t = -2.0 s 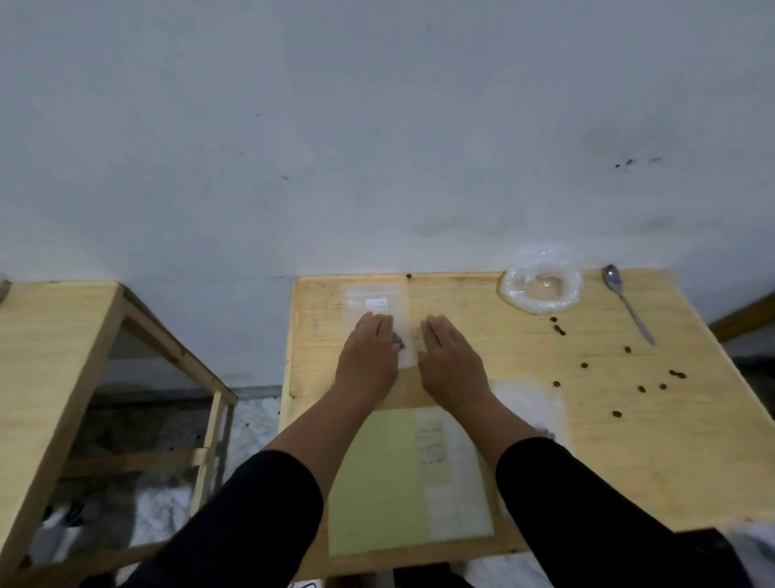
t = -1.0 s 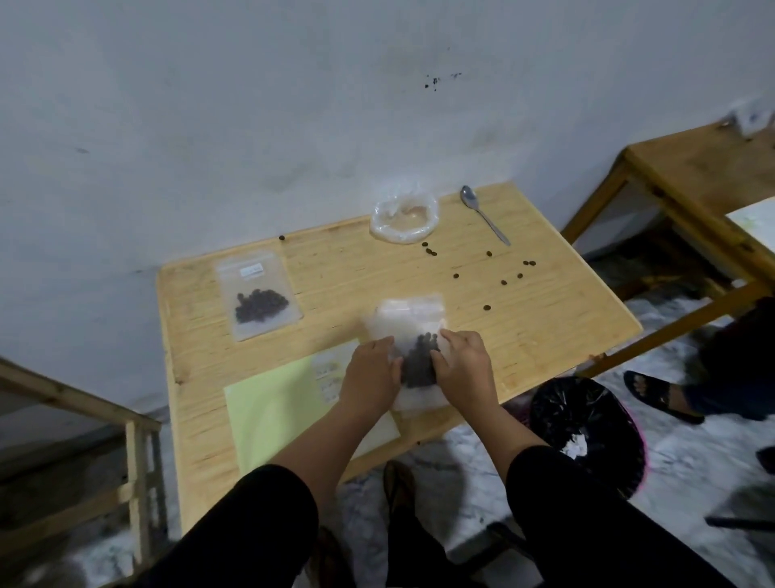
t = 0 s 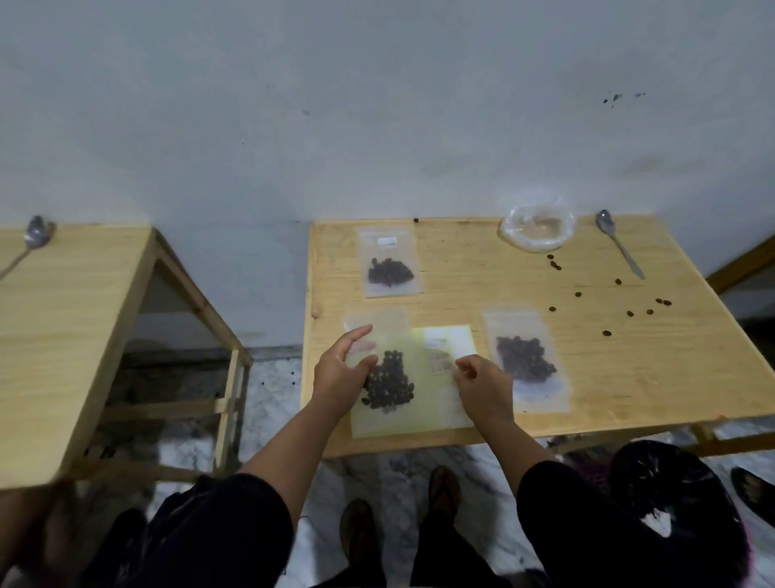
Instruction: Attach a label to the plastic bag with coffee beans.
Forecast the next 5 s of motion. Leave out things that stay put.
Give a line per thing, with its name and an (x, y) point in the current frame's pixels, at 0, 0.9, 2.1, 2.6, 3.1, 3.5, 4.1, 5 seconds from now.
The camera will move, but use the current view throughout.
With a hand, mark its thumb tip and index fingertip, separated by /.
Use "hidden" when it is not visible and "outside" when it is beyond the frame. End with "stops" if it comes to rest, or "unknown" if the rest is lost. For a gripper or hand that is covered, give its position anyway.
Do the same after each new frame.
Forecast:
clear bag of coffee beans: (385, 370) (390, 342) (380, 300) (381, 304) (383, 273) (392, 258) stops
clear bag of coffee beans: (524, 358) (524, 358) (524, 358) (524, 358) (524, 358) (524, 358) (524, 358) (499, 362)
small white label: (438, 363) (401, 311) (377, 265) (384, 268) (382, 244) (390, 233) (388, 241) (389, 242)
left hand: (374, 355)/(373, 324) (379, 325)/(377, 292) (369, 265)/(366, 253) (377, 261)/(373, 259) (363, 239)/(364, 234) (370, 249)/(364, 237) (369, 258)/(366, 255) (496, 334)/(488, 311)
right hand: (460, 371)/(459, 361) (417, 310)/(419, 312) (388, 269)/(389, 264) (396, 257)/(385, 254) (397, 268)/(400, 262) (405, 252)/(407, 248) (404, 258)/(402, 267) (533, 336)/(547, 315)

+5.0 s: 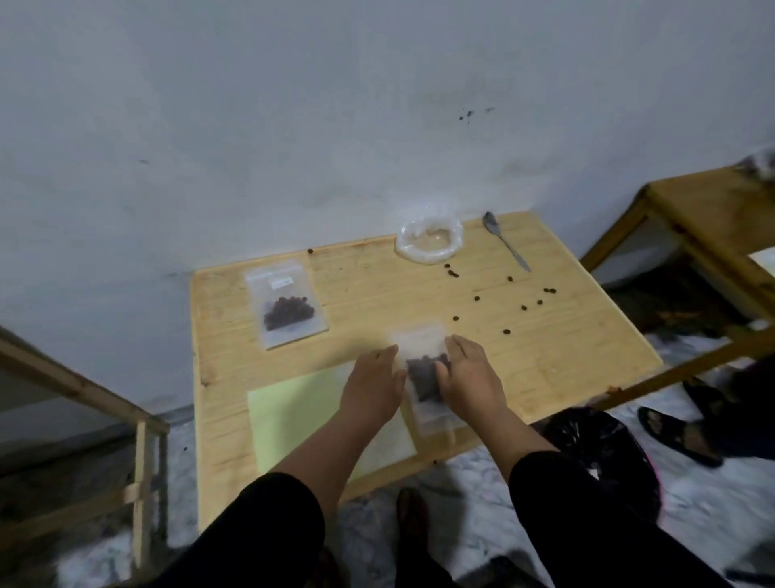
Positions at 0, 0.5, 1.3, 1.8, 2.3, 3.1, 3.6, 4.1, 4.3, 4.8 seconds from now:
clear bag of coffee beans: (426, 373) (421, 377) (395, 364) (313, 420) (304, 429) (313, 375) (305, 371) (288, 364) (292, 369) (296, 380)
small white label: (352, 394) (352, 394) hidden hidden hidden (292, 342) (287, 336) (268, 335) (270, 338) (281, 340)
left hand: (403, 363)/(394, 338) (418, 376)/(410, 361) (381, 359)/(380, 344) (291, 408)/(291, 387) (278, 417)/(278, 393) (277, 357)/(280, 330) (270, 340)/(272, 324) (251, 339)/(249, 323) (260, 342)/(255, 326) (255, 341)/(258, 339)
right hand: (439, 357)/(450, 330) (451, 380)/(455, 367) (428, 358)/(423, 347) (372, 394)/(367, 385) (362, 396)/(358, 396) (303, 340)/(301, 338) (294, 335)/(291, 335) (276, 345)/(270, 339) (272, 347)/(265, 339) (281, 334)/(275, 333)

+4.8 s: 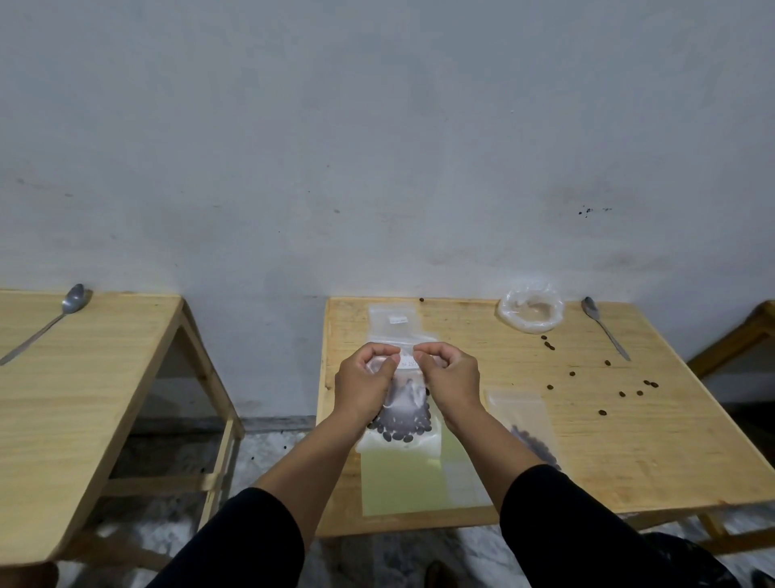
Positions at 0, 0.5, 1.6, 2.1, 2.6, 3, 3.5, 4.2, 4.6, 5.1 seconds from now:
clear bag of coffee beans: (403, 400) (409, 381) (397, 340) (398, 324) (402, 330) stops
clear bag of coffee beans: (524, 434) (524, 434) (524, 434) (524, 434) (527, 436) (537, 441) (495, 432) (400, 445) (406, 408) (406, 385)
small white label: (407, 360) (408, 350) (395, 326) (396, 315) (398, 317) (398, 317) (398, 317) (398, 317) (398, 317) hidden
small white label: hidden hidden (445, 407) hidden hidden hidden hidden hidden (419, 366) (404, 342)
left hand: (396, 353)/(400, 352) (393, 339)/(404, 333) (387, 327)/(383, 328) (416, 335)/(415, 331) (502, 423)/(496, 410) (507, 421)/(503, 409) (483, 402)/(486, 386) (390, 416)/(391, 400) (395, 379)/(396, 359) (406, 348)/(405, 329)
right hand: (415, 353)/(413, 350) (422, 339)/(419, 337) (409, 324)/(407, 332) (440, 359)/(445, 341) (538, 423)/(543, 412) (546, 431)/(543, 420) (498, 406)/(492, 395) (455, 416)/(450, 415) (436, 363)/(431, 363) (424, 342)/(416, 341)

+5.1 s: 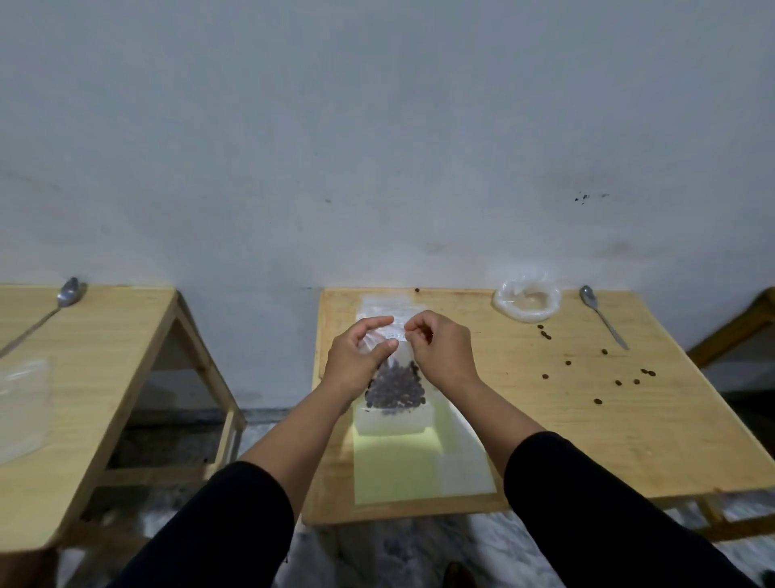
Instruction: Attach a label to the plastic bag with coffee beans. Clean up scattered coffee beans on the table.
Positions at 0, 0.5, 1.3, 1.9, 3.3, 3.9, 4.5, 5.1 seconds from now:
clear bag of coffee beans: (395, 376) (372, 366) (376, 363) (390, 320) (392, 315) (388, 323) stops
small white label: (395, 332) (376, 331) (379, 328) (386, 298) stops
left hand: (396, 339)/(394, 319) (369, 323)/(372, 308) (366, 316)/(374, 312) (379, 306)/(373, 295) (407, 324)/(407, 324) (464, 345)/(454, 337) (455, 329)/(436, 315) (452, 331)/(434, 317)
right hand: (414, 332)/(406, 331) (383, 333)/(381, 327) (390, 317)/(385, 314) (403, 316)/(402, 309) (434, 336)/(435, 332) (485, 324)/(480, 321) (444, 299)/(435, 292) (423, 291)/(414, 290)

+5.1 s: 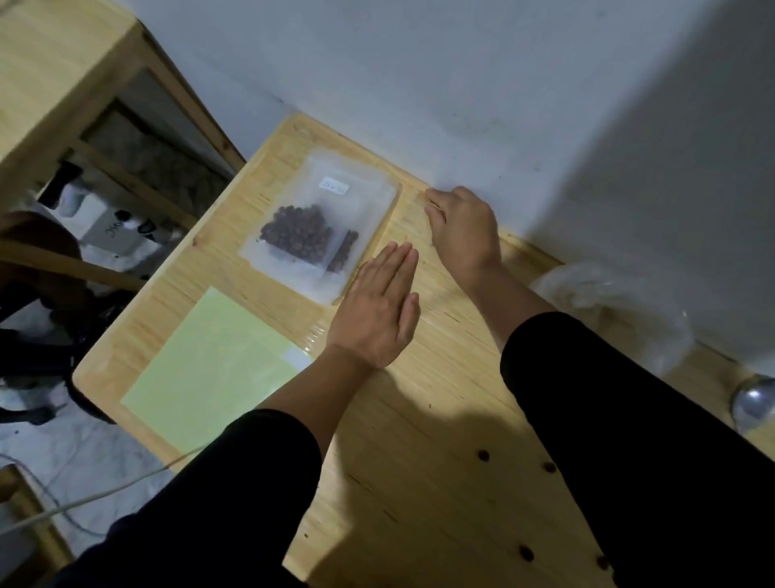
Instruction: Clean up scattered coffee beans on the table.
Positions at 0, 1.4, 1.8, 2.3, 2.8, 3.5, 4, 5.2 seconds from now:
left hand: (413, 292)/(411, 252) (449, 433)/(470, 374) (452, 427)/(473, 375) (457, 469)/(485, 409) (478, 512)/(506, 452) (496, 463)/(513, 407) (499, 420)/(513, 369) (523, 402)/(532, 350)
right hand: (429, 199)/(428, 188) (501, 455)/(515, 444) (479, 461)/(492, 450) (517, 557)/(505, 542) (528, 567)/(544, 555) (558, 556)/(562, 567) (554, 476)/(557, 459) (574, 413)/(578, 399)

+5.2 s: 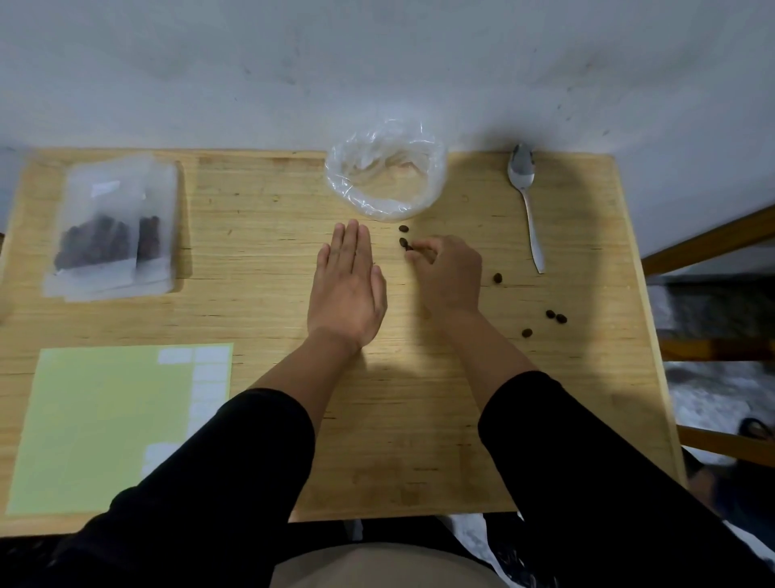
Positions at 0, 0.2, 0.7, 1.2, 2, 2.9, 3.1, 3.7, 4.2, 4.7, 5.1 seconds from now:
left hand: (373, 264)/(358, 224) (373, 264)/(358, 224) (373, 265)/(356, 224) (373, 265)/(357, 223) (373, 266)/(358, 225) (373, 266)/(358, 225) (373, 266)/(358, 225) (376, 271)/(365, 230) (446, 326)/(446, 279) (450, 330)/(449, 280) (477, 323)/(470, 278)
right hand: (411, 248)/(412, 239) (412, 250)/(410, 246) (406, 257)/(405, 254) (411, 260)/(413, 258) (399, 240)/(399, 232) (400, 224)/(405, 216) (402, 227)/(402, 222) (436, 299)/(428, 292) (503, 341)/(509, 331) (498, 340)/(496, 332) (554, 357)/(551, 357)

